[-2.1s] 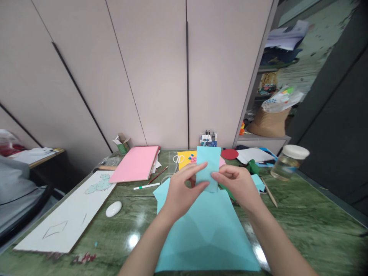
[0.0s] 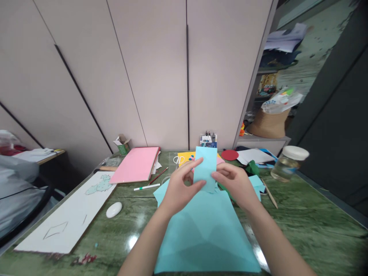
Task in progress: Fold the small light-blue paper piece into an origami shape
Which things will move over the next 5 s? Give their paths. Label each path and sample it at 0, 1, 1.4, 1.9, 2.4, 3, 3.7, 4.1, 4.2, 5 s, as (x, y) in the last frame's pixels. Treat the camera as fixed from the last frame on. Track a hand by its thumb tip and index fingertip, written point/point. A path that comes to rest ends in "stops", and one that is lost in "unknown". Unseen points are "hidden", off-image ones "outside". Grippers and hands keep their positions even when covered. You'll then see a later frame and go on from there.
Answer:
small light-blue paper piece: (205, 168) (194, 183) (171, 174) (203, 170) (205, 167) (208, 173) (200, 170) (207, 172) (208, 170) (209, 163)
left hand: (204, 182)/(202, 160) (192, 170)/(185, 154) (174, 164)/(166, 148) (206, 182)/(198, 161) (211, 181)/(205, 167) (208, 194)/(209, 179) (205, 189)/(205, 178) (210, 192)/(208, 176) (211, 192)/(209, 178) (211, 178)/(201, 169)
right hand: (211, 173)/(216, 179) (204, 185)/(207, 193) (202, 184)/(203, 190) (211, 172)/(215, 178) (207, 178)/(214, 184) (219, 171)/(227, 176) (202, 183)/(206, 190) (215, 174)/(221, 180) (221, 170)/(227, 177) (212, 174)/(216, 178)

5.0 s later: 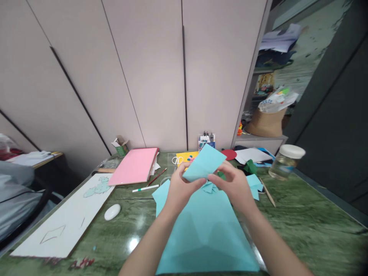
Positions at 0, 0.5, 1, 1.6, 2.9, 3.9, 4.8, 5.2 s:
small light-blue paper piece: (205, 163) (207, 168) (207, 171) (209, 162) (207, 175) (208, 174) (210, 173) (213, 172)
left hand: (207, 179)/(198, 170) (205, 185)/(198, 173) (201, 183)/(195, 164) (193, 173)/(190, 162) (197, 176)/(194, 173) (195, 178)/(195, 174) (195, 179)/(198, 177) (196, 182)/(199, 180)
right hand: (208, 174)/(213, 178) (240, 158)/(240, 161) (223, 179)/(225, 177) (224, 166)/(227, 173) (214, 178)/(214, 173) (220, 176)/(220, 177) (218, 176)/(220, 174) (217, 182)/(219, 181)

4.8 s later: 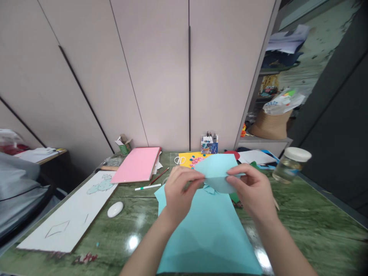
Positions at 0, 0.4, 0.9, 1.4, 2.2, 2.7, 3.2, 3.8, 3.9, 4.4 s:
small light-blue paper piece: (217, 173) (220, 172) (220, 172) (221, 173) (216, 180) (215, 179) (213, 182) (214, 193) (215, 191) (214, 184)
left hand: (201, 178)/(205, 177) (203, 182)/(206, 180) (204, 182)/(208, 183) (205, 182)/(209, 182) (207, 183)/(210, 184) (207, 185)/(211, 185) (208, 188)/(215, 189) (206, 185)/(208, 184) (205, 184)/(208, 183) (209, 186)/(207, 177)
right hand: (224, 177)/(227, 175) (224, 182)/(226, 182) (222, 186)/(223, 186) (221, 184)/(220, 183) (222, 184)/(220, 186) (221, 185)/(217, 186) (219, 186)/(216, 188) (219, 192)/(217, 183) (215, 197)/(218, 185) (217, 186)/(216, 187)

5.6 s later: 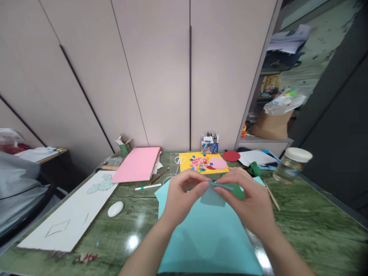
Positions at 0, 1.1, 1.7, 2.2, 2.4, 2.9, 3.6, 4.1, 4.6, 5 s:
small light-blue paper piece: (213, 193) (217, 184) (210, 180) (207, 179) (204, 176) (213, 180) (206, 173) (210, 179) (212, 179) (214, 182)
left hand: (209, 184)/(207, 184) (212, 184)/(213, 175) (208, 176)/(202, 161) (208, 176)/(203, 167) (205, 174)/(200, 165) (214, 187)/(208, 179) (201, 171)/(195, 162) (206, 177)/(198, 166) (207, 179)/(201, 174) (207, 180)/(202, 179)
right hand: (217, 187)/(219, 186) (218, 177)/(218, 171) (214, 180)/(213, 167) (213, 180)/(213, 164) (211, 182)/(212, 163) (218, 179)/(223, 165) (220, 175)/(220, 164) (210, 181)/(217, 187) (211, 181)/(210, 181) (213, 183)/(211, 181)

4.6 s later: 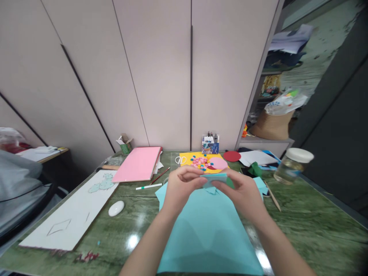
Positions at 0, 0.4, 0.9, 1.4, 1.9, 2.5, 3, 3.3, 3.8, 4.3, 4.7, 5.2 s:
small light-blue paper piece: (213, 179) (215, 182) (215, 195) (214, 194) (214, 188) (207, 181) stops
left hand: (208, 179)/(202, 174) (208, 180)/(203, 179) (212, 183)/(208, 184) (209, 181)/(206, 185) (211, 182)/(215, 181) (209, 182)/(209, 173) (209, 180)/(206, 170) (208, 180)/(204, 169) (209, 181)/(205, 170) (208, 179)/(205, 172) (209, 181)/(207, 170) (214, 184)/(210, 168)
right hand: (212, 181)/(211, 181) (214, 183)/(212, 181) (215, 184)/(217, 190) (214, 183)/(215, 189) (217, 177)/(218, 182) (216, 179)/(222, 187) (216, 183)/(221, 187) (216, 184)/(223, 189) (216, 185)/(225, 190) (215, 180)/(221, 185) (217, 181)/(222, 184) (218, 175)/(223, 186)

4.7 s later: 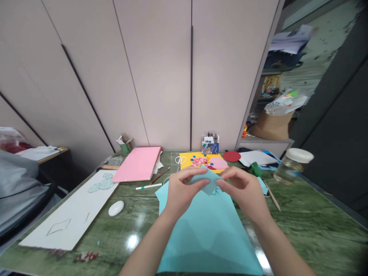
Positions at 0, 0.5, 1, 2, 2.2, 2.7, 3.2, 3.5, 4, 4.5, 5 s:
small light-blue paper piece: (207, 181) (209, 181) (210, 182) (215, 181) (217, 178) (215, 177) (214, 176) (209, 175) (213, 178) (216, 182) (212, 185)
left hand: (209, 181)/(207, 170) (214, 184)/(210, 168) (215, 186)/(211, 168) (218, 193)/(222, 172) (218, 191)/(213, 165) (213, 181)/(205, 164) (211, 182)/(204, 162) (208, 177)/(198, 164) (203, 174)/(202, 172) (207, 176)/(207, 171) (214, 184)/(210, 170)
right hand: (217, 181)/(223, 184) (219, 175)/(223, 186) (218, 175)/(227, 187) (216, 178)/(221, 184) (217, 176)/(218, 179) (217, 179)/(224, 186) (213, 180)/(214, 185) (220, 176)/(222, 180) stops

